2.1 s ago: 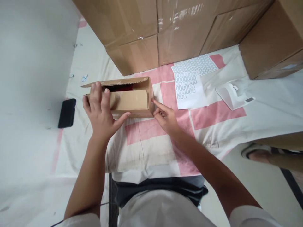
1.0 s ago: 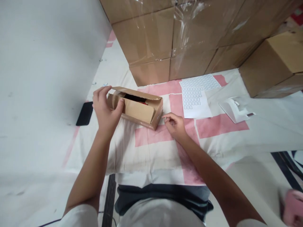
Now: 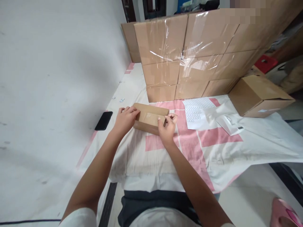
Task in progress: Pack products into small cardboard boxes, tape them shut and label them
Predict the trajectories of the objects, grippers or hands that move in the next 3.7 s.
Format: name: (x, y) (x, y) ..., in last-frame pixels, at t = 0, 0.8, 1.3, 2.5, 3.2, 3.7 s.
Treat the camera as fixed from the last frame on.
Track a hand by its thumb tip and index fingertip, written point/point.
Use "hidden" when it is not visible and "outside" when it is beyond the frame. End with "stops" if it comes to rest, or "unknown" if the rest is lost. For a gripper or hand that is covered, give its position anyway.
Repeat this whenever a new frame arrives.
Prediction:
small cardboard box: (150, 119) (145, 121) (148, 124) (302, 146) (281, 116) (279, 115)
left hand: (134, 113)/(140, 114) (134, 122)/(140, 117) (133, 122)/(138, 121) (157, 135)/(159, 132) (157, 134)/(158, 132) (174, 42)/(165, 20)
right hand: (160, 118)/(163, 122) (161, 120)/(163, 122) (161, 119)/(163, 123) (302, 163)/outside (275, 128)/outside (277, 125)/outside

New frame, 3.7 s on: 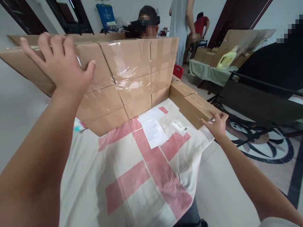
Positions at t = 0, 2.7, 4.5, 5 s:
small cardboard box: hidden (92, 211) (118, 191) (120, 190)
pink wipes pack: (80, 125) hidden (122, 192) hidden
left hand: (92, 71)/(65, 46) outside outside/(85, 226) (88, 211)/(91, 191)
right hand: (200, 119)/(210, 112) (131, 166)/(126, 174) (144, 184)/(140, 174) (141, 172)/(134, 156)

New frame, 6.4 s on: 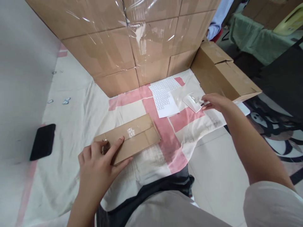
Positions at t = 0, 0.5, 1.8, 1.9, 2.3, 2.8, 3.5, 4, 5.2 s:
small cardboard box: (129, 139) (129, 140) (131, 137) (131, 139) (116, 163) (118, 157) (124, 144) (124, 145) (126, 154)
white label sheet: (166, 103) (166, 103) (166, 103) (166, 103) (166, 103) (166, 103) (166, 103) (166, 103) (173, 133)
strip of clear tape: hidden hidden (182, 127) (162, 146) (142, 190) (81, 188) (102, 147) (103, 155) (103, 155)
left hand: (127, 154)/(119, 138) (127, 154)/(120, 139) (129, 155)/(122, 137) (128, 153)/(121, 137) (145, 178)/(141, 159) (79, 180)/(84, 181) (110, 147)/(107, 139) (112, 158)/(101, 126) (84, 181)/(74, 175)
right hand: (201, 100)/(203, 100) (204, 104)/(208, 107) (182, 121)/(189, 129) (166, 141)/(170, 143) (145, 182)/(148, 184) (121, 147)/(118, 130) (122, 146)/(116, 132) (121, 149)/(116, 138) (180, 127)/(180, 125)

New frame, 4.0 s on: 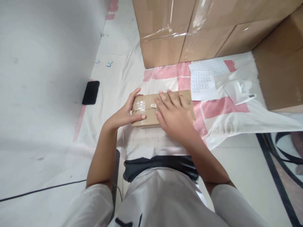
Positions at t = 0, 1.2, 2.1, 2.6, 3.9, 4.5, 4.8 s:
small cardboard box: (161, 109) (164, 116) stops
white label sheet: (204, 85) (204, 119) (216, 123) (231, 160) (227, 144) (219, 133) (223, 88)
small white label sticker: hidden hidden hidden hidden (243, 135) (218, 111) (189, 115)
left hand: (145, 119)/(139, 90) (122, 128)/(115, 121) (156, 138)/(159, 143) (257, 142)/(273, 118) (238, 135)/(232, 135) (213, 110)/(211, 114) (185, 112)/(184, 117)
right hand: (156, 113)/(152, 103) (219, 113)/(218, 112) (239, 113)/(232, 122) (256, 144)/(242, 149) (238, 144)/(245, 122) (244, 118)/(246, 98) (223, 85)/(231, 66)

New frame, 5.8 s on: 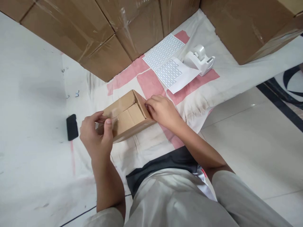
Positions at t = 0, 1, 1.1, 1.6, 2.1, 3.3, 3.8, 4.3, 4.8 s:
small cardboard box: (125, 117) (158, 135) (179, 133) outside outside hidden hidden hidden hidden
small cardboard box: hidden hidden hidden hidden hidden (56, 42) (55, 40) (11, 48) (63, 113)
purple tissue pack: hidden (76, 67) (76, 67) (76, 67) (76, 67) hidden (81, 64) (13, 70) (95, 141)
left hand: (107, 120)/(105, 112) (94, 143)/(93, 139) (93, 141)/(91, 139) (118, 122)/(119, 123) (119, 121)/(121, 122) unknown
right hand: (151, 104)/(145, 106) (196, 160)/(218, 118) (210, 159)/(253, 117) outside (248, 45)/outside (58, 71)/(56, 57) (57, 57)/(58, 44) (4, 59)/(3, 56) (74, 121)/(74, 122)

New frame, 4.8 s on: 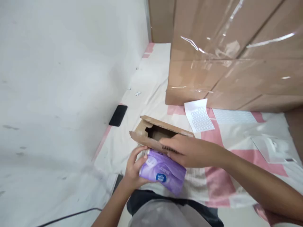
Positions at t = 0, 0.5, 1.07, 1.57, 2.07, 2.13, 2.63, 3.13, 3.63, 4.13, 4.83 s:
small cardboard box: (161, 135) (219, 162) (219, 162) (214, 158) (210, 155) (210, 152) (208, 150) (209, 153) (205, 157) (198, 149) (199, 150)
purple tissue pack: (163, 172) (155, 171) (236, 162) (242, 170) (218, 144) (209, 140) (188, 145) (203, 152) (203, 152) hidden hidden
left hand: (156, 175)/(147, 158) (152, 173)/(136, 159) (224, 178)/(197, 155) (229, 173)/(208, 126) (184, 162)/(188, 169) (183, 162)/(187, 169) (186, 167)/(191, 173) (184, 163)/(188, 156) (181, 150)/(176, 127) (187, 160)/(193, 145) (187, 160)/(199, 148)
right hand: (168, 150)/(171, 155) (241, 195)/(239, 195) (217, 204)/(248, 131) (224, 177)/(263, 171) (219, 156)/(204, 127) (214, 155)/(199, 129) (191, 143)/(182, 139) (233, 160)/(222, 152) (229, 174)/(253, 151) (259, 170)/(237, 154) (283, 163)/(293, 166)

